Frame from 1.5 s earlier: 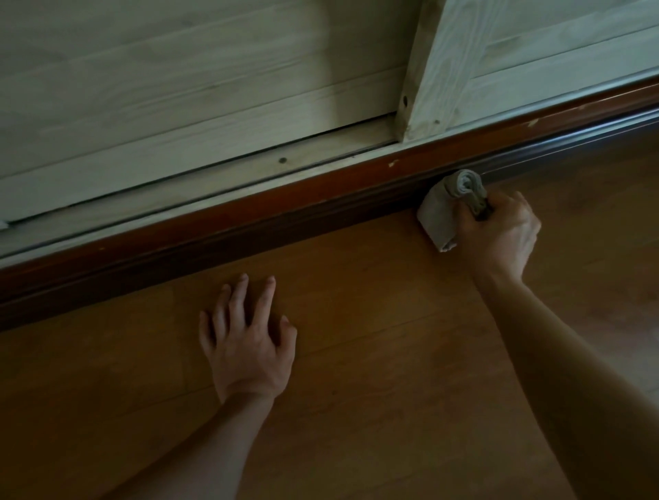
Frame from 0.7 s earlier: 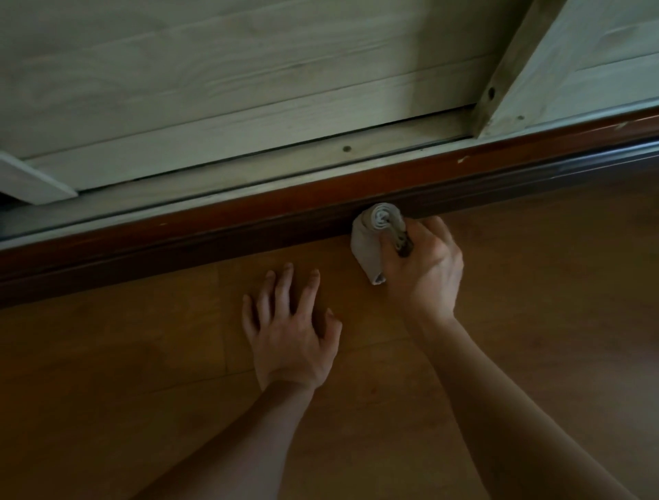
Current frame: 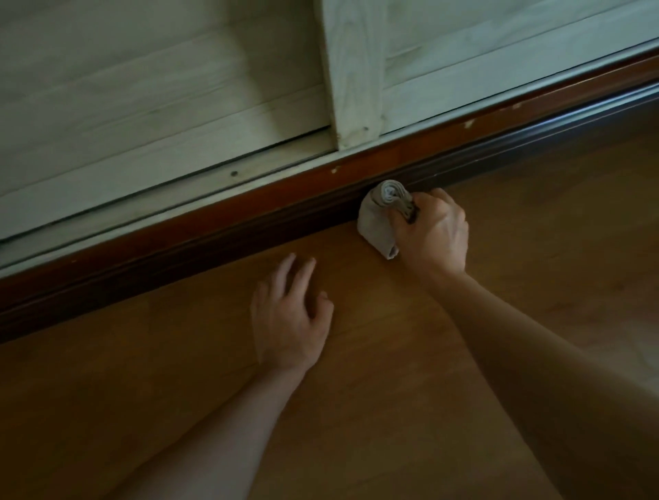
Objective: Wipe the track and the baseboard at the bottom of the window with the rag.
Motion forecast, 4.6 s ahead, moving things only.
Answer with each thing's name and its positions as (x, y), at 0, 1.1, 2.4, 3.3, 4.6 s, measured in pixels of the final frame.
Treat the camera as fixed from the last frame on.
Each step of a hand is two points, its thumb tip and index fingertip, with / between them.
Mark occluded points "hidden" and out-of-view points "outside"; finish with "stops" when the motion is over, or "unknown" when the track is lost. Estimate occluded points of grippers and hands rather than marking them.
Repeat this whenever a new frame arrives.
rolled gray rag: (382, 215) (399, 207) (453, 189) (521, 165) (440, 193)
left hand: (322, 291)/(310, 262) (371, 284)/(356, 248) (373, 284)/(357, 247) stops
right hand: (396, 208)/(406, 213) (411, 198)/(416, 197) (472, 182)/(477, 174) (548, 157)/(544, 164) (455, 185)/(457, 186)

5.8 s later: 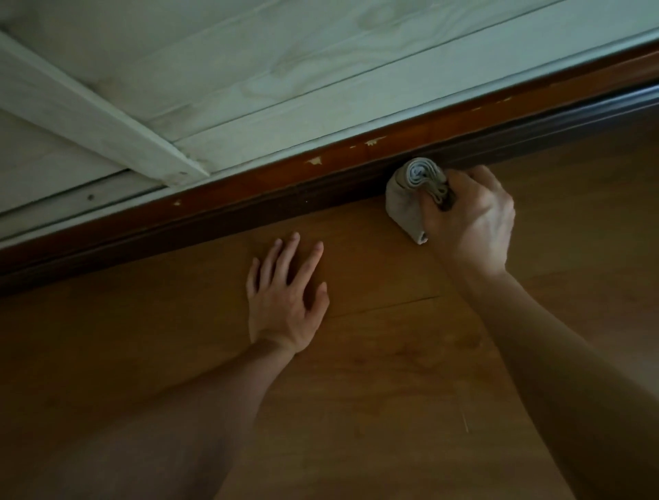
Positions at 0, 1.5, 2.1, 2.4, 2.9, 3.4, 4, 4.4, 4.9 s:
rolled gray rag: (412, 196) (408, 198) (422, 196) (500, 176) (512, 172) (551, 162) (512, 172) (429, 194) (366, 213)
left hand: (321, 283)/(316, 245) (336, 283)/(331, 236) (408, 274)/(368, 228) (409, 273)/(368, 226) (409, 271)/(369, 227) (407, 269)/(369, 227) (407, 268)/(371, 227) (403, 272)/(349, 232) (393, 282)/(334, 240)
right hand: (428, 187)/(439, 184) (426, 193)/(435, 204) (436, 190)/(449, 199) (523, 170)/(532, 182) (536, 166)/(548, 178) (579, 154)/(586, 166) (534, 166)/(548, 181) (443, 189)/(456, 196) (377, 202)/(393, 212)

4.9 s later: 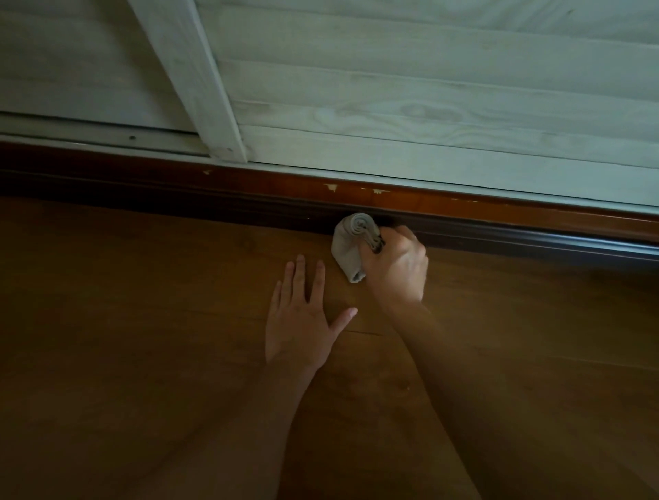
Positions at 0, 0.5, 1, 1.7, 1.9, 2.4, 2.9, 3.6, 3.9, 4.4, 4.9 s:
rolled gray rag: (353, 244) (375, 246) (399, 248) (488, 257) (491, 256) (472, 256) (484, 257) (517, 262) (540, 266) (594, 274) (585, 272)
left hand: (355, 307)/(318, 258) (355, 306)/(319, 256) (363, 303)/(329, 258) (462, 307)/(434, 263) (477, 320)/(446, 278) (484, 326)/(448, 278) (479, 323)/(444, 279) (475, 325)/(448, 282) (479, 323)/(450, 281) stops
right hand: (365, 238)/(374, 252) (389, 243)/(396, 254) (411, 246)/(420, 257) (503, 256)/(511, 266) (503, 251)/(514, 260) (481, 251)/(488, 256) (495, 254)/(501, 258) (528, 260)/(537, 266) (554, 264)/(558, 269) (613, 275)/(618, 280) (602, 271)/(608, 278)

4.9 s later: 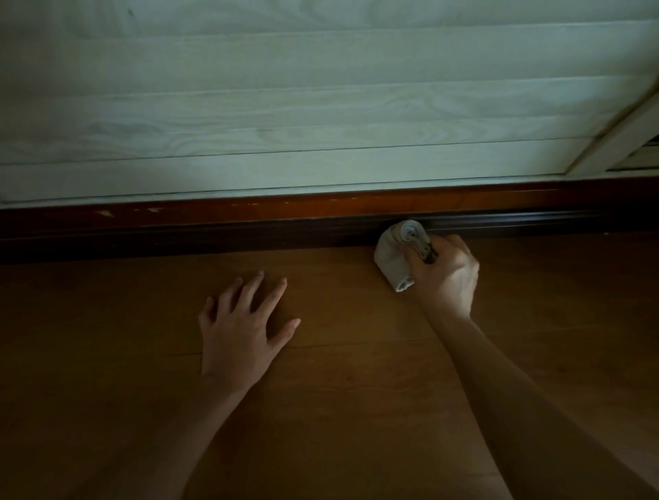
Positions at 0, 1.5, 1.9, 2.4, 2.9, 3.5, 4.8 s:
rolled gray rag: (398, 253) (378, 253) (430, 251) (409, 250) (427, 250) (447, 248) (498, 246)
left hand: (298, 322)/(280, 282) (334, 316)/(309, 280) (371, 315)/(358, 271) (376, 312)/(361, 272) (377, 312)/(362, 273) (384, 311)/(370, 268) (388, 308)/(373, 264)
right hand: (411, 249)/(419, 255) (390, 250)/(400, 255) (443, 248)/(454, 250) (421, 248)/(430, 251) (440, 247)/(448, 248) (461, 246)/(470, 251) (515, 244)/(523, 249)

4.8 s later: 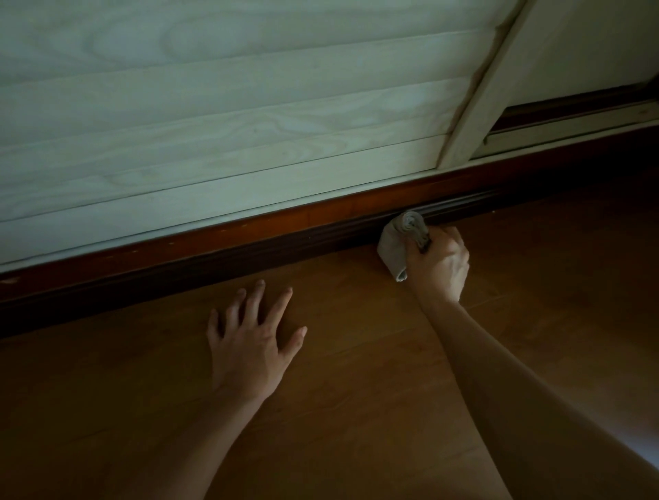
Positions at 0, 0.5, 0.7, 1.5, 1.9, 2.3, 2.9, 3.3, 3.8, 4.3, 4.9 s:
rolled gray rag: (399, 242) (336, 258) (380, 247) (412, 241) (424, 238) (430, 237) (421, 238) (462, 226) (483, 221) (519, 212) (502, 216)
left hand: (304, 327)/(286, 285) (306, 324)/(286, 288) (332, 323)/(313, 288) (412, 294)/(377, 259) (411, 297)/(379, 253) (412, 296)/(375, 260) (412, 298)/(377, 255) (415, 296)/(376, 257) (425, 293)/(383, 253) (421, 290)/(379, 260) (415, 292)/(376, 268)
right hand: (412, 238)/(421, 241) (349, 253)/(356, 252) (393, 243)/(397, 240) (420, 232)/(424, 233) (436, 233)/(443, 233) (441, 233)/(451, 233) (432, 233)/(437, 229) (476, 222)/(480, 225) (495, 216)/(499, 223) (533, 212)/(537, 221) (517, 215)/(521, 225)

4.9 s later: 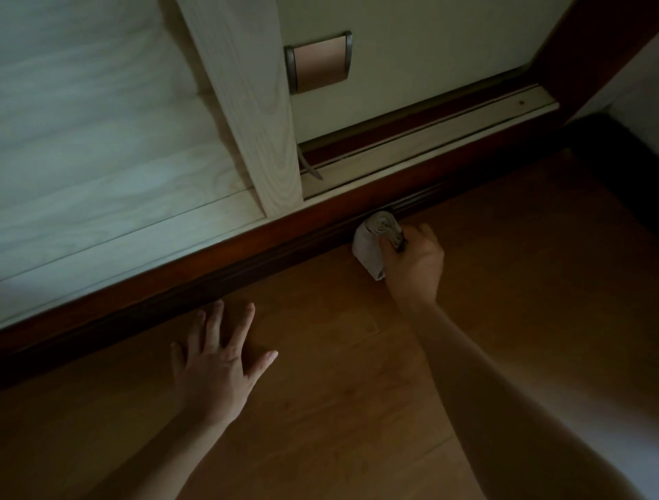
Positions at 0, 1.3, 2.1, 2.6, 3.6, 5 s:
rolled gray rag: (375, 242) (376, 240) (415, 224) (394, 233) (440, 213) (453, 208)
left hand: (275, 348)/(249, 316) (334, 330)/(311, 289) (351, 321)/(330, 274) (355, 320)/(335, 267) (376, 298)/(373, 263) (376, 299)/(372, 263)
right hand: (389, 240)/(395, 250) (388, 238)/(394, 233) (427, 222)/(429, 227) (410, 231)/(412, 238) (456, 212)/(457, 218) (469, 206)/(469, 214)

